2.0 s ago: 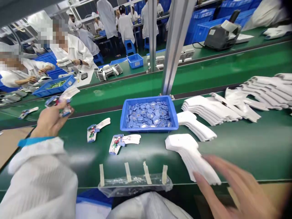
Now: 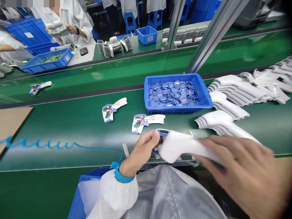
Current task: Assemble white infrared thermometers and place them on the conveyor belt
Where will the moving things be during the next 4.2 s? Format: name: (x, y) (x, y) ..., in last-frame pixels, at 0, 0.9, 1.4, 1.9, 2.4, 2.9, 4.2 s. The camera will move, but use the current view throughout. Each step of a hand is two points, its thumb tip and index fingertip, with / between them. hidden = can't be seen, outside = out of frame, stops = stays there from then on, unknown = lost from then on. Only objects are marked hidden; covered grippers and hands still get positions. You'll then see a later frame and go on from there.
thermometer body with circuit board: (160, 140) (158, 142) (146, 141) (145, 133) (153, 146) (164, 133) (151, 158)
white plastic cover shell: (185, 145) (160, 144) (143, 144) (147, 136) (152, 147) (164, 136) (150, 160)
small blue plastic cap: hidden hidden hidden hidden (161, 120) hidden (170, 171)
left hand: (160, 130)/(166, 140) (167, 147)/(164, 139) (146, 149)/(142, 143) (147, 139)/(146, 134) (157, 127)/(161, 133) (166, 139)/(165, 131) (131, 133)/(136, 148)
right hand: (204, 155)/(203, 141) (155, 119)/(167, 139) (159, 101)/(161, 107) (155, 95)/(153, 96) (163, 123)/(160, 118) (169, 135)/(160, 127) (155, 163)/(154, 157)

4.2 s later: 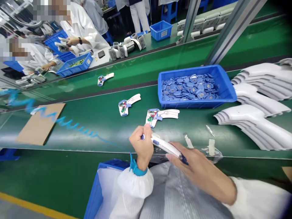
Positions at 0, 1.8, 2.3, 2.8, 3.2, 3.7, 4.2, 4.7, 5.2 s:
thermometer body with circuit board: (164, 146) (206, 50) stops
thermometer body with circuit board: (104, 78) (123, 69) (154, 125) (169, 136) (173, 138) (178, 140) (175, 140) (175, 139) (176, 133)
white plastic cover shell: (163, 148) (206, 49) stops
left hand: (145, 124)/(150, 138) (121, 78)/(118, 80) (149, 129)/(153, 126) (163, 134)/(167, 138) (166, 138)/(169, 143) (163, 141)/(174, 148) (171, 139)/(171, 141) (170, 141)/(170, 139) (173, 137)/(166, 126)
right hand: (168, 152)/(167, 149) (179, 106)/(178, 102) (163, 126)/(163, 137) (172, 136)/(181, 151) (174, 140)/(184, 154) (175, 143)/(187, 158) (176, 140)/(187, 155) (176, 139)/(186, 153) (188, 137)/(180, 139)

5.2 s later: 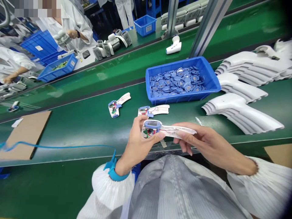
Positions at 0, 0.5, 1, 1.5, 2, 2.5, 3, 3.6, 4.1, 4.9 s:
thermometer body with circuit board: (162, 130) (175, 136) (160, 130) (155, 129) (161, 130) (150, 140) (151, 140) (142, 129) (143, 115) (164, 134)
white plastic cover shell: (240, 105) (240, 105) (240, 105) (193, 125) (163, 132) (161, 138) (162, 137) (152, 132) (151, 119) (166, 135)
left hand: (163, 133)/(156, 123) (172, 137)/(172, 134) (161, 125)/(161, 128) (157, 120)/(164, 125) (173, 137)/(167, 128) (169, 141)/(169, 133) (169, 138)/(162, 133) (151, 136)/(147, 132) (160, 123)/(154, 116) (157, 120)/(156, 135)
right hand: (177, 133)/(171, 135) (182, 131)/(181, 138) unknown

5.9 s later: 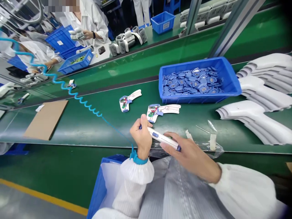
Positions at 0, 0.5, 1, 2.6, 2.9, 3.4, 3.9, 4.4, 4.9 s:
thermometer body with circuit board: (159, 137) (143, 133) (145, 56) stops
thermometer body with circuit board: (160, 111) (160, 111) (160, 116) (169, 121) (173, 119) (167, 122) (161, 125) (161, 115) (148, 110)
white plastic cover shell: (158, 139) (143, 134) (145, 55) stops
white plastic cover shell: (255, 112) (255, 112) (255, 112) (204, 120) (174, 123) (169, 125) (163, 127) (161, 117) (147, 111)
small blue plastic cap: (178, 148) (165, 136) hidden hidden hidden hidden hidden hidden hidden
left hand: (143, 118)/(150, 130) (138, 116)/(132, 127) unknown
right hand: (163, 140)/(164, 143) (165, 129)/(163, 127) (165, 121)/(171, 118) (206, 128)/(208, 118) (179, 126)/(181, 116) (156, 104)/(168, 121) (165, 101)/(167, 116) (158, 79)/(163, 80) (175, 81)/(170, 78)

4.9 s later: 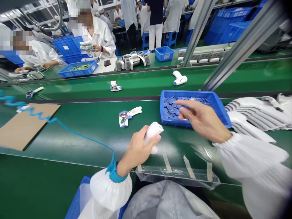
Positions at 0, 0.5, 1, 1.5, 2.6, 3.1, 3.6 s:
thermometer body with circuit board: (154, 133) (175, 134) (176, 134) (176, 147) (152, 127) (155, 85) (155, 85)
thermometer body with circuit board: (115, 87) (115, 87) (115, 87) (115, 87) (115, 87) (150, 83) (144, 107)
white plastic cover shell: (152, 135) (173, 137) (175, 137) (175, 148) (151, 129) (155, 84) (155, 84)
small blue plastic cap: (177, 108) (183, 133) (183, 135) hidden hidden hidden hidden
left hand: (159, 135)/(155, 137) (175, 141)/(173, 131) (176, 140)/(173, 132) (164, 130)/(161, 144) (145, 119)/(142, 117) (115, 82)/(112, 86) (149, 109)/(147, 111)
right hand: (179, 109)/(174, 104) (181, 135)/(171, 126) (180, 137)/(168, 132) (182, 153)/(181, 149) (165, 123)/(163, 127) (152, 87)/(154, 85) (149, 123)/(152, 119)

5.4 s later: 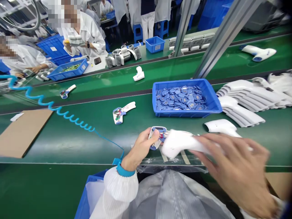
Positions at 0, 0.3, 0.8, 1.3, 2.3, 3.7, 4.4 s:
thermometer body with circuit board: (159, 137) (165, 137) (156, 138) (147, 139) (143, 122) (164, 141) (160, 144)
white plastic cover shell: (185, 142) (163, 141) (158, 140) (152, 139) (144, 125) (164, 142) (159, 146)
left hand: (161, 130)/(165, 133) (169, 142)/(166, 137) (160, 145)/(161, 140) (161, 143)/(158, 135) (144, 129)/(142, 126) (155, 125)/(151, 140) (151, 121)/(153, 134)
right hand: (192, 151)/(190, 139) (170, 144)/(169, 130) (150, 124)/(159, 137) (152, 118)/(157, 132) (164, 98)/(162, 99) (169, 145)/(167, 141) (159, 151)/(160, 155)

